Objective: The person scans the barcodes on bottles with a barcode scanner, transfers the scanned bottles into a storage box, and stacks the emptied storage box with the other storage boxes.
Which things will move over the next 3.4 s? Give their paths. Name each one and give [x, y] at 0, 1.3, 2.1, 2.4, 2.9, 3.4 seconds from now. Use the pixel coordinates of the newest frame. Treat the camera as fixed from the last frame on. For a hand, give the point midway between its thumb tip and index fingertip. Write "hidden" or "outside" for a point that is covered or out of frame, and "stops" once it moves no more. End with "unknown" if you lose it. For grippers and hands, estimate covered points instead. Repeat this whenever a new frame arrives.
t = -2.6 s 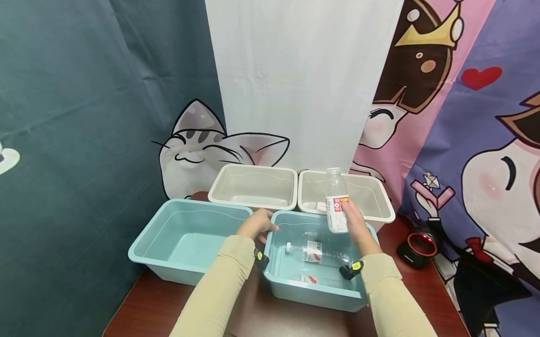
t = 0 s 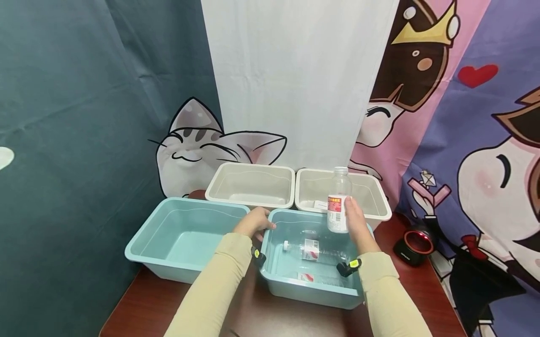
plastic bottle with wide white, red and yellow label: [339, 200] [343, 203] [346, 205] [350, 202] [365, 198] [380, 198]
right hand: [346, 197] [347, 198] [341, 200] [345, 197] [361, 192] [378, 192]

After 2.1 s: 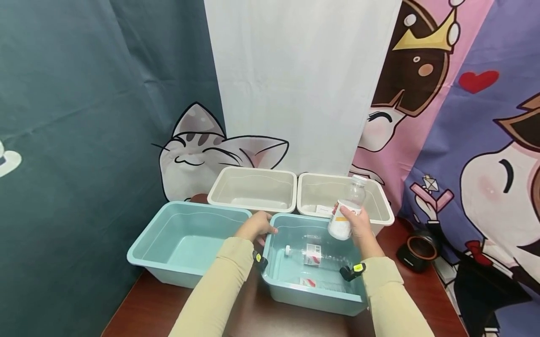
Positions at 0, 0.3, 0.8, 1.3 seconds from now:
plastic bottle with wide white, red and yellow label: [348, 209] [352, 206] [367, 202] [382, 202]
right hand: [343, 204] [347, 201] [363, 196] [381, 196]

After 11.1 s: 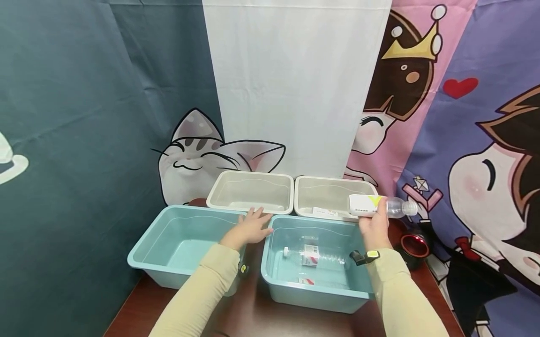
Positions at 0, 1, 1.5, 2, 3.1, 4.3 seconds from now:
plastic bottle with wide white, red and yellow label: hidden [368, 201] [356, 202] [332, 210] stops

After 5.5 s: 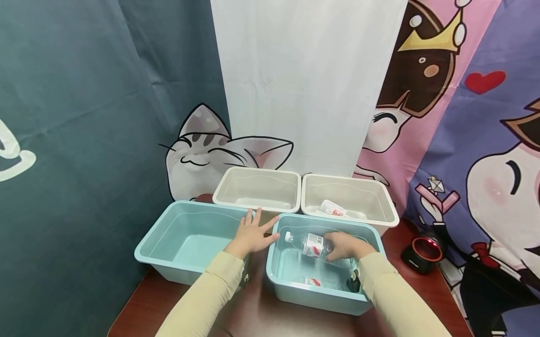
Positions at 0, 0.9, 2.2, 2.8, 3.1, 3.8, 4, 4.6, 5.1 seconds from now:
clear ribbed water bottle with red and white label: [319, 247] [319, 233] [336, 209] [342, 204] [343, 203] [346, 204] stops
right hand: [325, 251] [322, 238] [337, 214] [343, 207] [352, 204] [345, 204] [347, 203] [353, 202] [349, 202]

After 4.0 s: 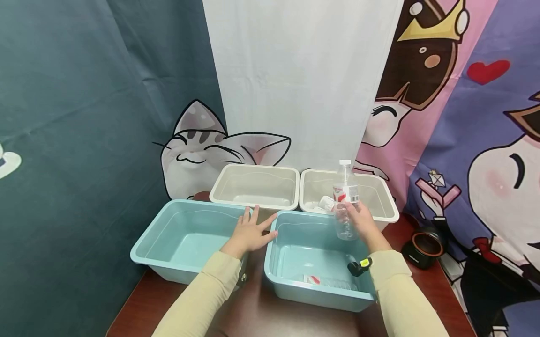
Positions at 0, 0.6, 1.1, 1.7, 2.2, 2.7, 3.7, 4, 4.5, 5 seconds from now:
clear ribbed water bottle with red and white label: [346, 200] [346, 199] [348, 201] [349, 201] [351, 200] [352, 201] [353, 201] stops
right hand: [346, 200] [352, 199] [347, 199] [358, 195] [358, 193] [353, 196] [355, 196] [352, 197] [356, 195] [359, 194]

